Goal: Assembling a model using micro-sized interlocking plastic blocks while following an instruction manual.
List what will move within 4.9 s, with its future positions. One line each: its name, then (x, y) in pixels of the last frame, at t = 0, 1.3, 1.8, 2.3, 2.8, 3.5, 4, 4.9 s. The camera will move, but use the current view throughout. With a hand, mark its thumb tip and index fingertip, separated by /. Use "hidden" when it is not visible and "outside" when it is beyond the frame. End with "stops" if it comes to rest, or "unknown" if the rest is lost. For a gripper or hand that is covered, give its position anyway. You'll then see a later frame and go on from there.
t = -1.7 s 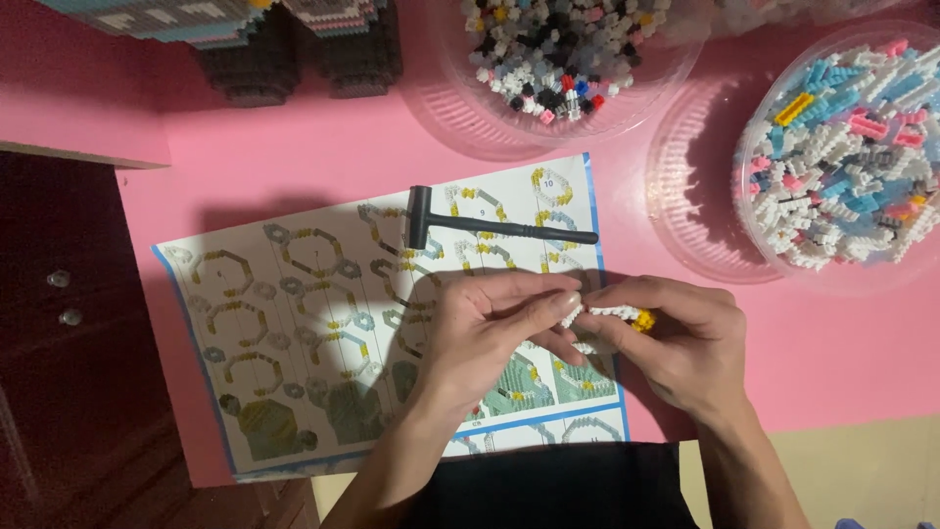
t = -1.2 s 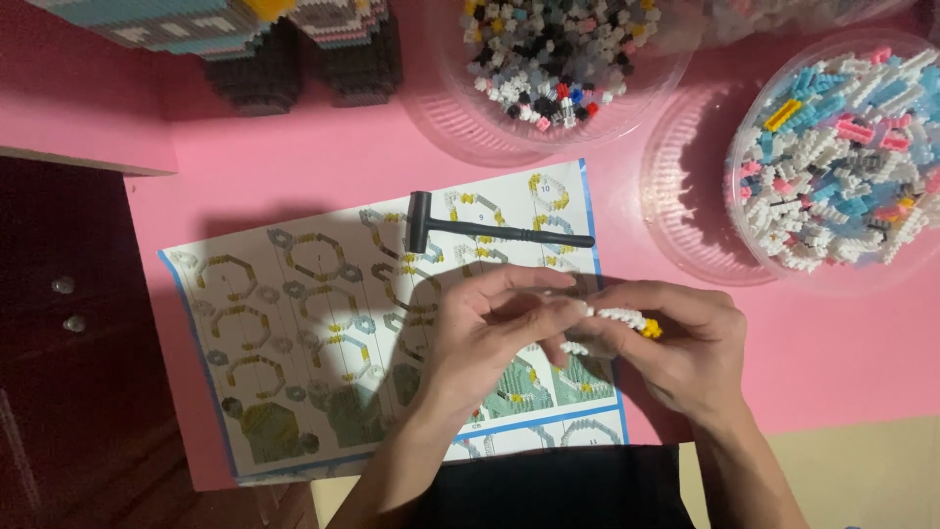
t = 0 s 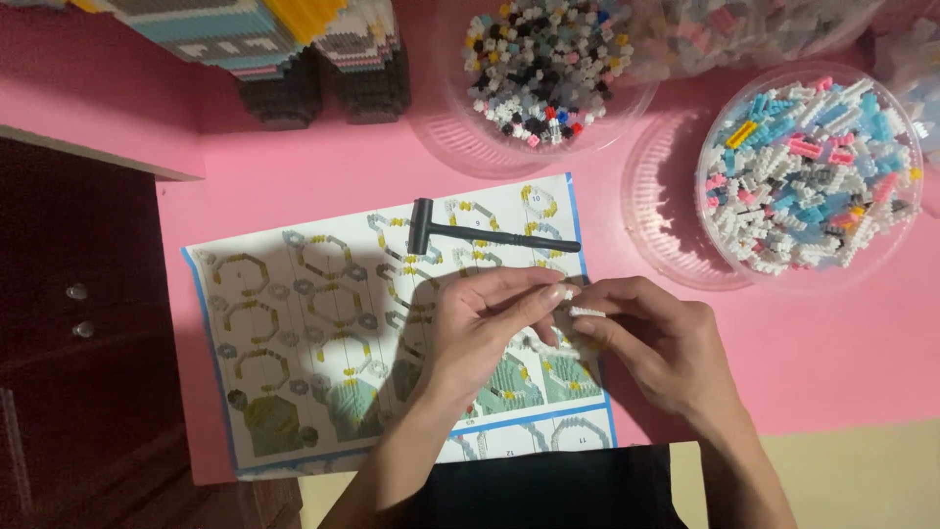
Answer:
left hand: (560, 296)/(565, 278) (577, 299)/(588, 285) (566, 284)/(574, 271) (562, 281)/(575, 261) (559, 280)/(569, 264) (560, 288)/(568, 273) stops
right hand: (586, 322)/(584, 303) (616, 303)/(606, 289) (579, 310)/(575, 308) (604, 285)/(581, 268) (600, 288)/(591, 291) (593, 296)/(587, 295) (592, 296)/(591, 297) (585, 299)/(580, 297)

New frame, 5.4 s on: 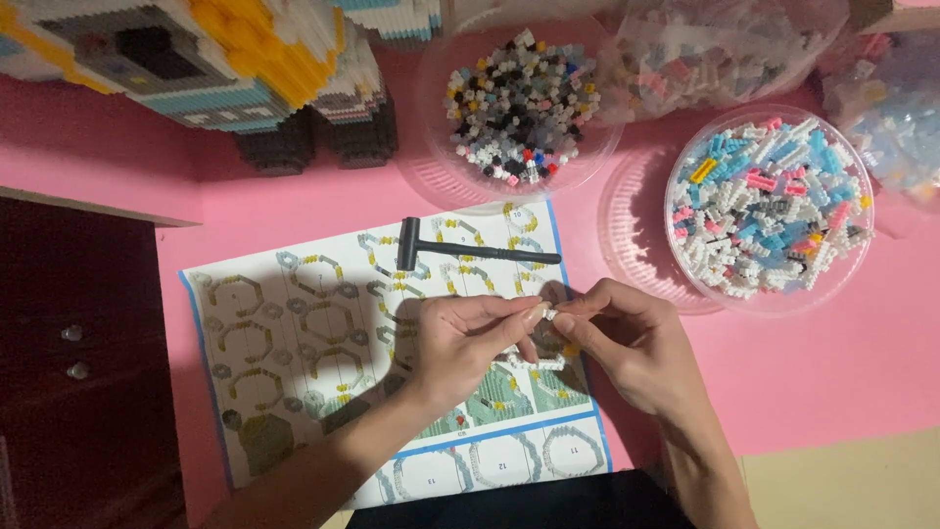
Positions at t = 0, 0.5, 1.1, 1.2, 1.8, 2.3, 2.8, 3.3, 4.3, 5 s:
white and yellow block assembly: (551, 341) (553, 342) (570, 343) (574, 342) (573, 343) (574, 329) (553, 310) (569, 307) (539, 286) (538, 291)
left hand: (534, 319)/(540, 306) (535, 320)/(540, 306) (545, 320)/(555, 304) (535, 314)/(552, 300) (514, 300)/(534, 294) (552, 329)/(546, 318) (521, 291)/(526, 285) (543, 338)/(535, 263) (535, 315)/(535, 289) (521, 314)/(524, 282)
right hand: (554, 322)/(553, 317) (551, 319)/(547, 316) (587, 327)/(585, 312) (593, 326)/(590, 313) (590, 319)/(590, 318) (584, 332)/(594, 314) (575, 337)/(589, 309) (590, 348)/(598, 339) (575, 326)/(575, 325) (557, 317)/(568, 303)

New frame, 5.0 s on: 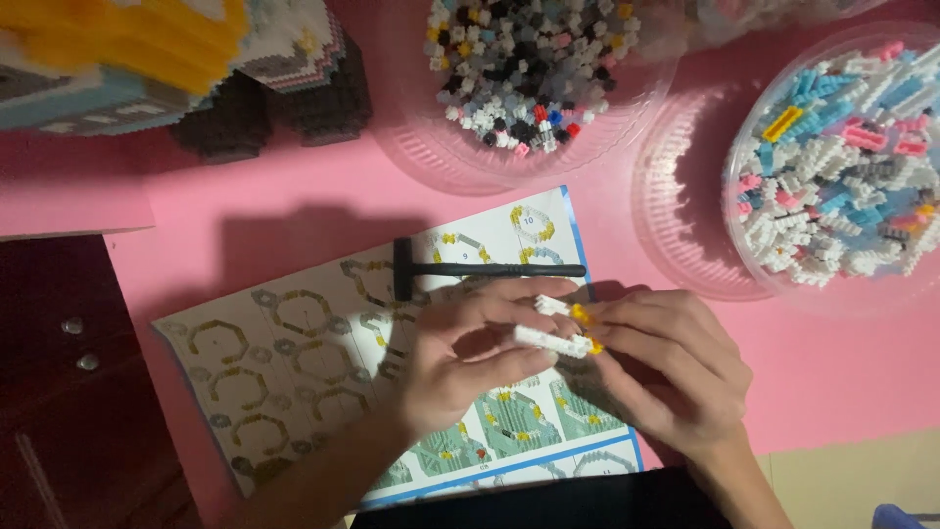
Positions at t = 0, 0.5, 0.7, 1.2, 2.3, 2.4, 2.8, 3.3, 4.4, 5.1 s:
white and yellow block assembly: (566, 326) (631, 284) (627, 299) (635, 322) (634, 294) (626, 296) (600, 305) (624, 311) (632, 301) (625, 308)
white block strip: hidden (534, 307) (544, 323) (570, 352) (545, 334) (548, 340) (536, 344) (529, 338) stops
left hand: (547, 361)/(550, 327) (538, 328)/(531, 296) (522, 314)/(516, 297) (540, 341)/(530, 325) (546, 353)/(553, 326) (549, 360)/(557, 334) (554, 375)/(550, 313) (544, 355)/(556, 317) (541, 341)/(536, 305) (521, 317)/(534, 323)
right hand: (590, 352)/(603, 333) (641, 316)/(656, 288) (642, 329)/(655, 293) (649, 354)/(657, 323) (643, 326)/(651, 298) (637, 331)/(646, 303) (605, 340)/(617, 318) (617, 348)/(625, 310) (619, 335)/(616, 310) (619, 336)/(607, 331)

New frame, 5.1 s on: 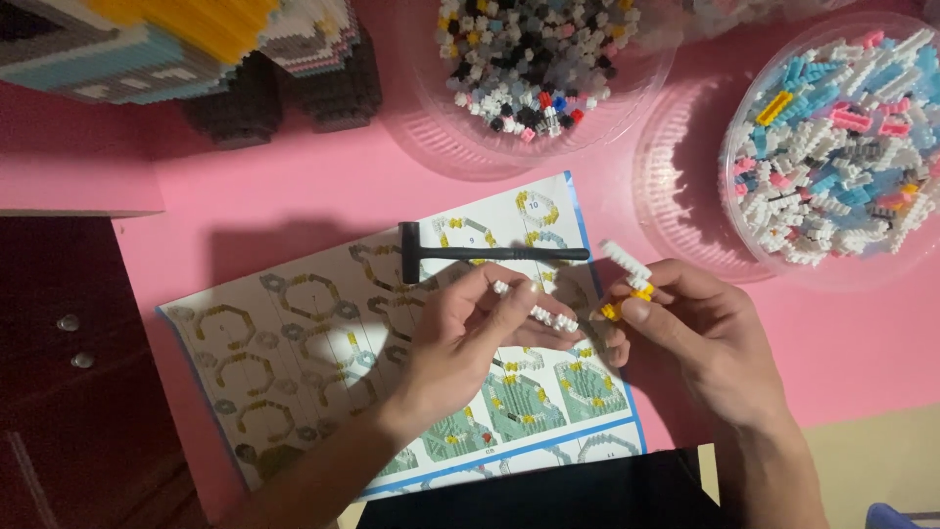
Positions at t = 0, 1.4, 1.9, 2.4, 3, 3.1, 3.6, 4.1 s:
white and yellow block assembly: (632, 281) (629, 271) (597, 285) (589, 287) stops
left hand: (532, 289)/(544, 298) (552, 318)/(555, 310) (561, 332)/(562, 318) (556, 323)/(558, 317) stops
right hand: (626, 309)/(614, 304) (628, 309)/(623, 288) (609, 317)/(595, 294) (594, 314)/(584, 299) (589, 313)/(585, 290) (589, 313)/(585, 290) (584, 319)/(579, 300) (591, 317)/(582, 303)

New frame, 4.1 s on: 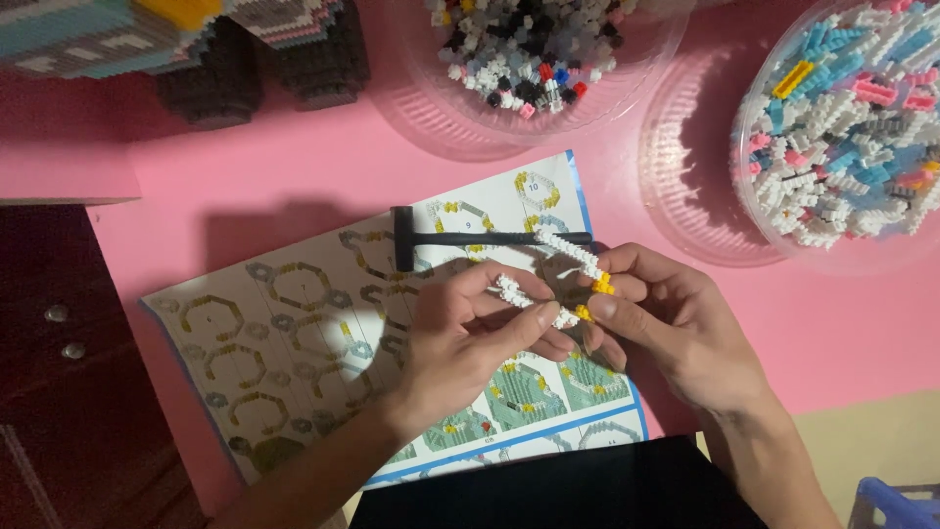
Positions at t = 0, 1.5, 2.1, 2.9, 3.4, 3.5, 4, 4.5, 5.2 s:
white and yellow block assembly: (590, 279) (588, 277) (621, 297) (616, 308) (612, 322) (611, 324) (601, 318) (601, 319) (611, 317)
left hand: (560, 315)/(557, 302) (557, 313)/(555, 303) (554, 304)/(572, 297) (558, 316)/(571, 328) (551, 309)/(575, 286) (550, 306)/(572, 273) (546, 299)/(576, 269) (545, 298)/(576, 270) (549, 306)/(571, 276)
right hand: (594, 306)/(585, 291) (589, 303)/(586, 284) (646, 305)/(636, 325) (649, 316)/(646, 317) (642, 345)/(656, 326) (636, 349)/(650, 336) (629, 345)/(637, 337) (624, 347)/(634, 338) (631, 334)/(649, 304)

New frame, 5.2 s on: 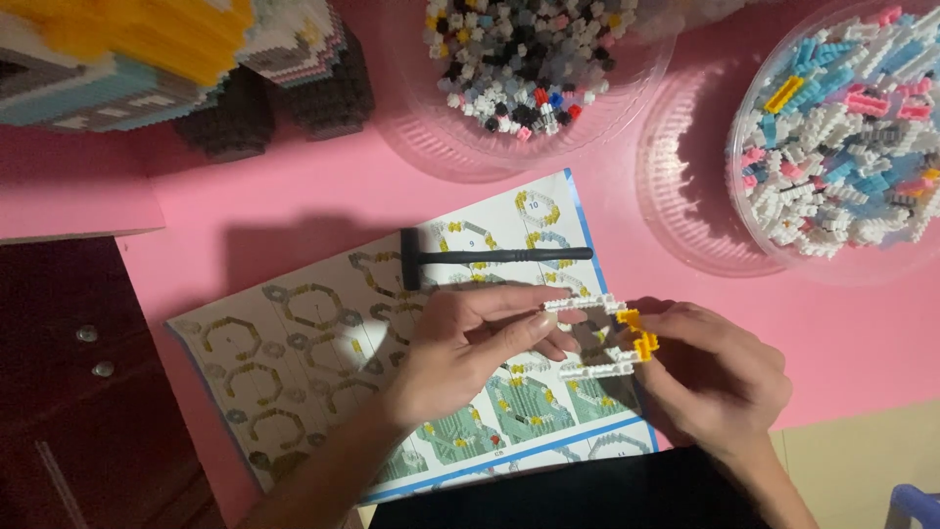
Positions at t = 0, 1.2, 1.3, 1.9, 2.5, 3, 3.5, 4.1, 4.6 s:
left hand: (549, 327)/(571, 296) (551, 336)/(568, 316) (557, 333)/(574, 333) (559, 334)/(567, 362) (555, 325)/(560, 364) (558, 329)/(564, 362) (558, 329)/(564, 362) (557, 331)/(565, 364) (558, 335)/(568, 369)
right hand: (634, 351)/(650, 321) (634, 374)/(636, 340) (629, 366)/(642, 349) (654, 354)/(651, 353) (676, 361)/(649, 354) (670, 358)/(638, 349) (676, 361)/(652, 352) (689, 356)/(668, 345) (701, 317)/(681, 309)

